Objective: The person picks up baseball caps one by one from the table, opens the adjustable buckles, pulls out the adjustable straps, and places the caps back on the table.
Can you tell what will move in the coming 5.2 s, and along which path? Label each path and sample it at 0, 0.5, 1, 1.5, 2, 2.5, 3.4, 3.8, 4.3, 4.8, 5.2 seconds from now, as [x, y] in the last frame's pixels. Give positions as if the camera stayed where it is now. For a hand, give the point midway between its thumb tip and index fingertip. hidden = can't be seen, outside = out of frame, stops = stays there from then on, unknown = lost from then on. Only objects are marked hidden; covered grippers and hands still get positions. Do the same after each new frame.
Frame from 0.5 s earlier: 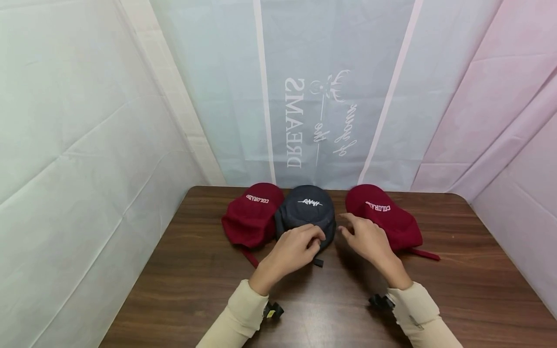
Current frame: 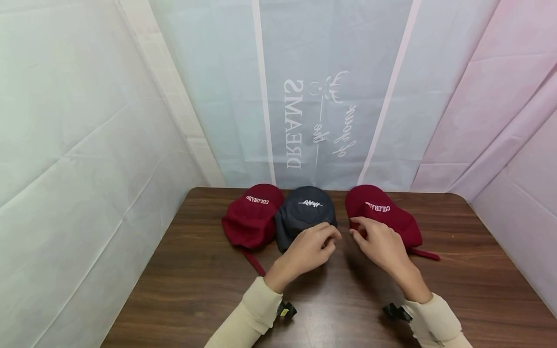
maroon Colorado baseball cap: [384, 217] [384, 217] [384, 217] [384, 217] [382, 220] [378, 221] [377, 221] [375, 223] [372, 219] stops
left hand: [341, 243] [357, 240] [366, 237] [371, 237] [378, 237] [375, 238] [368, 226] [367, 221] [378, 240] [375, 234] [374, 234]
right hand: [358, 229] [373, 230] [396, 229] [414, 235] [415, 240] [405, 236] [402, 222] [400, 214] [397, 207] stops

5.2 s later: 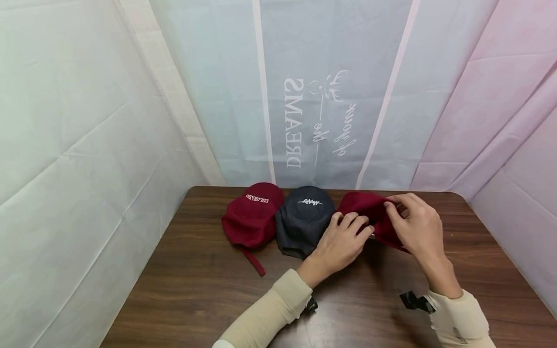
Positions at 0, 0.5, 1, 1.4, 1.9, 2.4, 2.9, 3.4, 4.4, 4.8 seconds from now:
maroon Colorado baseball cap: [372, 216] [373, 216] [373, 215] [368, 211] [363, 207] [361, 205] [360, 212] [352, 245] [352, 253] [351, 253]
left hand: [373, 233] [369, 232] [366, 226] [360, 220] [355, 215] [355, 210] [355, 208] [356, 212] [359, 217] [353, 218]
right hand: [393, 204] [394, 205] [396, 205] [403, 210] [394, 214] [384, 220] [375, 216] [369, 217] [365, 215] [361, 219]

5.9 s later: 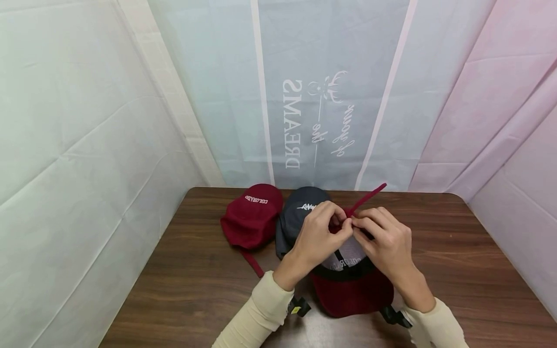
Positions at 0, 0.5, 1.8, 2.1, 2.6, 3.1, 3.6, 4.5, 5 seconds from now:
left hand: [350, 223] [350, 223] [352, 224] [351, 224] [349, 224] [348, 224] [346, 225] [340, 224] [336, 222]

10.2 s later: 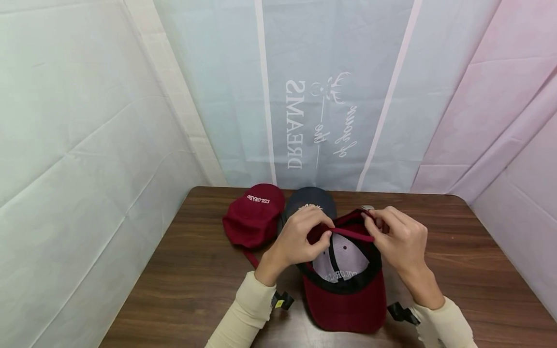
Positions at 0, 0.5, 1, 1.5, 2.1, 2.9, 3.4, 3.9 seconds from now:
maroon Colorado baseball cap: [343, 269] [343, 269] [343, 270] [341, 269] [334, 260] [329, 252] [332, 247] [342, 234]
left hand: [336, 232] [337, 228] [342, 224] [333, 217] [321, 203] [312, 198] [316, 198] [324, 201]
right hand: [376, 217] [374, 218] [371, 221] [366, 222] [364, 236] [367, 255] [373, 250] [388, 237]

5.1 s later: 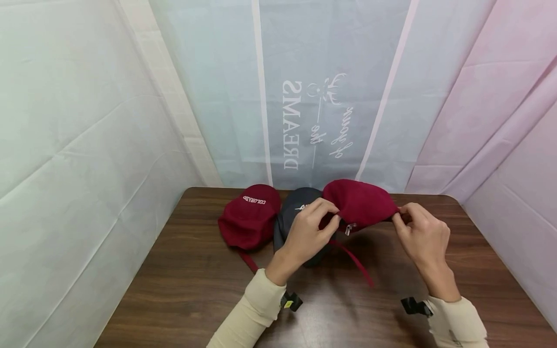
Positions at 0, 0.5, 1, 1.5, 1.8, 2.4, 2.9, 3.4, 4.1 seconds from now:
maroon Colorado baseball cap: [359, 209] [361, 209] [362, 214] [362, 220] [362, 221] [361, 222] [360, 223] stops
left hand: [344, 217] [351, 223] [357, 231] [364, 240] [366, 244] [370, 250] [374, 249] [375, 254] [372, 259]
right hand: [409, 213] [409, 209] [407, 209] [405, 213] [404, 217] [401, 221] [400, 221] [393, 224] [395, 221]

